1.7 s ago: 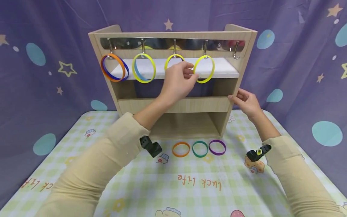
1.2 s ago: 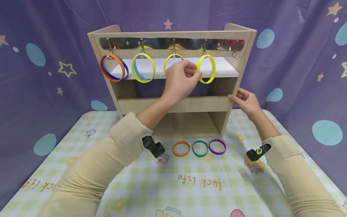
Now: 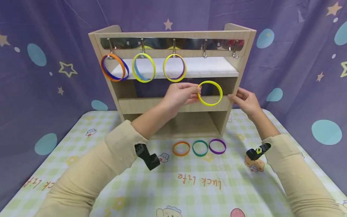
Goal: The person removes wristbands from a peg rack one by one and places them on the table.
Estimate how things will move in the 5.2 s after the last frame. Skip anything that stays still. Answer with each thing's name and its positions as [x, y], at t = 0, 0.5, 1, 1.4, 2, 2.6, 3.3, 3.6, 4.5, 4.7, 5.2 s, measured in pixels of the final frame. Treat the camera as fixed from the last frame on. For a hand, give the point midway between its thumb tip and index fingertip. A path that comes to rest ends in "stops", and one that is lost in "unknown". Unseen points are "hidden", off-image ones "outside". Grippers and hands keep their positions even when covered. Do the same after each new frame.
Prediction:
yellow wristband: [210, 93] [201, 117] [194, 129] [184, 134] [168, 139] [159, 143] [160, 148] stops
left hand: [197, 89] [189, 113] [183, 124] [174, 130] [158, 136] [149, 140] [151, 146] [153, 146] [152, 134] [154, 124] [162, 102]

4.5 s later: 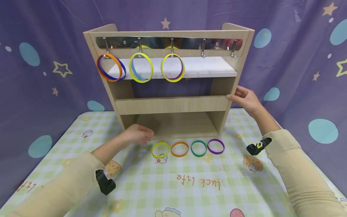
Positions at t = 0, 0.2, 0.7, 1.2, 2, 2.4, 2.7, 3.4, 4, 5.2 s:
yellow wristband: [172, 68] [172, 68] [172, 68] [172, 68] [175, 68] [177, 67] [179, 73] [169, 95] [159, 111] [143, 142]
left hand: [150, 135] [151, 124] [160, 102] [160, 81] [163, 76] [166, 72] [165, 69] [156, 89] [148, 106] [134, 138]

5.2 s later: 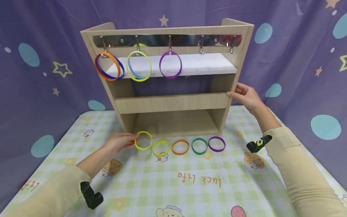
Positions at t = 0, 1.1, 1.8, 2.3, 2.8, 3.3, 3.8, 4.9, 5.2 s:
yellow wristband: [144, 140] [142, 150] stops
purple wristband: [171, 65] [171, 65] [171, 65] [171, 65] [171, 65] [171, 65] [175, 65] [188, 103] [186, 110]
left hand: [135, 136] [133, 145] [145, 123] [158, 102] [159, 84] [160, 74] [165, 71] [176, 97] [173, 104]

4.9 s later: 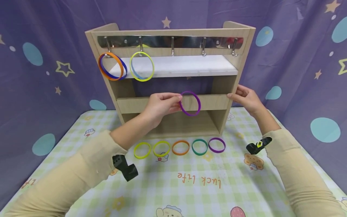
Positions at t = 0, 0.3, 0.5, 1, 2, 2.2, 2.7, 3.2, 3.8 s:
purple wristband: [190, 103] [187, 111] [184, 115] [179, 128] [197, 147] [203, 151] [219, 162] [225, 163] [224, 163]
left hand: [178, 97] [175, 104] [172, 108] [168, 123] [186, 143] [193, 147] [209, 158] [214, 158] [204, 152]

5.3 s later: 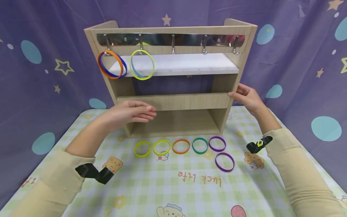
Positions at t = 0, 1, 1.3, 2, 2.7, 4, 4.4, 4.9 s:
yellow wristband: [142, 65] [142, 65] [142, 65] [152, 68] [170, 98] [190, 139] [197, 149] [205, 160]
left hand: [149, 110] [131, 80] [132, 77] [137, 71] [156, 96] [178, 135] [186, 147] [193, 156]

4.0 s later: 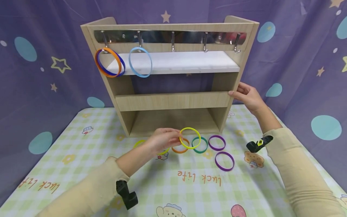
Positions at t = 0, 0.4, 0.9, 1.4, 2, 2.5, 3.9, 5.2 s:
yellow wristband: [190, 138] [197, 149] [205, 160] [206, 164] stops
left hand: [178, 135] [186, 147] [193, 156] [195, 158] [184, 148] [173, 139] [147, 105] [139, 73]

